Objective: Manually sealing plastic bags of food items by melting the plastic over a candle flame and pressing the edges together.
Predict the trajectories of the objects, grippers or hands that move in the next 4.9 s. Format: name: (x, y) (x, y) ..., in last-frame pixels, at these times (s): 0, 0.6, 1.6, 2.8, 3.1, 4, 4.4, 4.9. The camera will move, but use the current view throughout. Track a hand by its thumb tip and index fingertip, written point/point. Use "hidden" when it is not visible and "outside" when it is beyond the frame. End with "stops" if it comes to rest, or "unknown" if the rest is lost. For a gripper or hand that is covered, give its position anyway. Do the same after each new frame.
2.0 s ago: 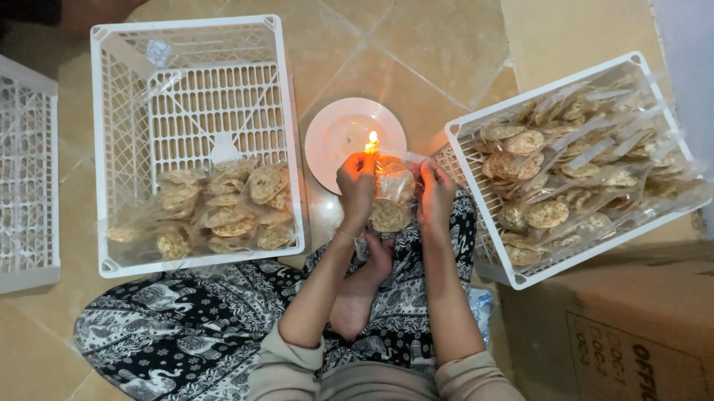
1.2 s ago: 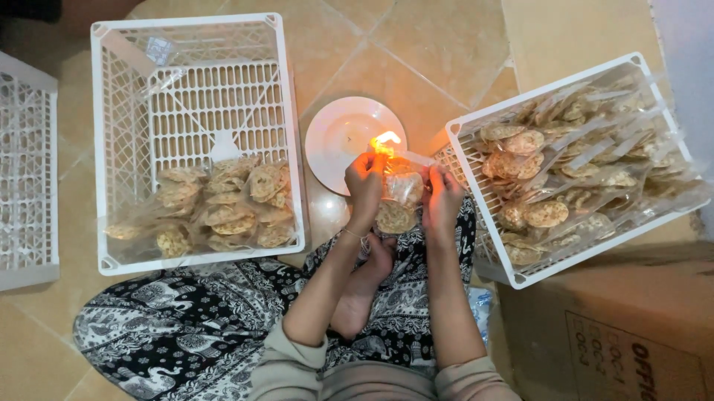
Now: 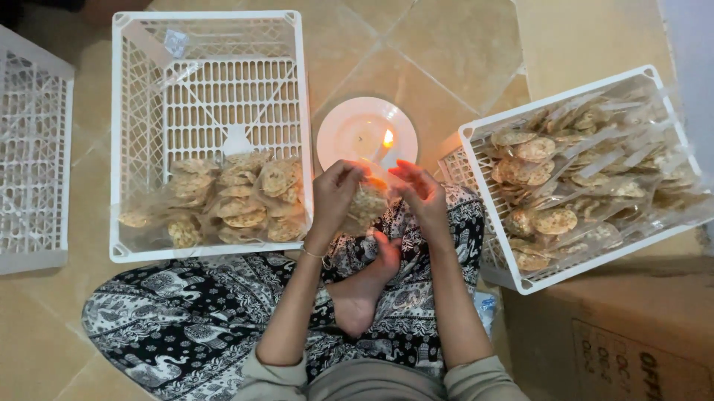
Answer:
clear plastic bag of round crackers: (369, 200) (372, 210) (389, 218) (555, 242) (554, 249) (515, 229) hidden hidden
clear plastic bag of round crackers: (279, 178) (279, 178) (279, 178) (279, 178) (279, 178) (279, 178) (279, 178) (295, 183)
left hand: (363, 168)/(365, 175) (374, 181)/(375, 186) (390, 195)/(390, 200) (547, 229)/(568, 216) (543, 235)/(558, 224) (471, 258)/(483, 243) (306, 231)/(316, 217) (251, 231)/(247, 226)
right hand: (391, 184)/(396, 163) (381, 190)/(385, 186) (396, 188)/(396, 192) (576, 228)/(579, 225) (581, 232)/(582, 229) (525, 224)/(518, 216) (393, 226)/(387, 215) (313, 197)/(307, 193)

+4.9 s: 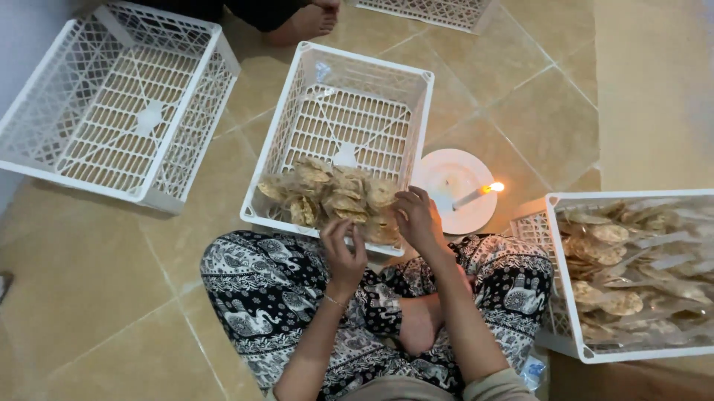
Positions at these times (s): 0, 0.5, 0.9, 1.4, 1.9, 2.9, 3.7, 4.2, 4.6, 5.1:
clear plastic bag of round crackers: (383, 197) (390, 200) (455, 236) (461, 235) (457, 235) (445, 235) (453, 228) (441, 227) (436, 232) (434, 233)
left hand: (354, 227)/(356, 221) (380, 231)/(354, 203) (452, 233)/(444, 221) (451, 222)/(440, 221) (437, 222)/(441, 219) (424, 213)/(426, 213) (441, 232)/(436, 228) (422, 218)/(425, 217) stops
right hand: (395, 212)/(391, 208) (428, 182)/(417, 180) (500, 220)/(478, 213) (467, 238)/(469, 225) (491, 229)/(478, 225) (480, 229)/(470, 227) (476, 220)/(472, 219) (463, 219)/(463, 211) (461, 223)/(466, 208) (455, 236)/(459, 222)

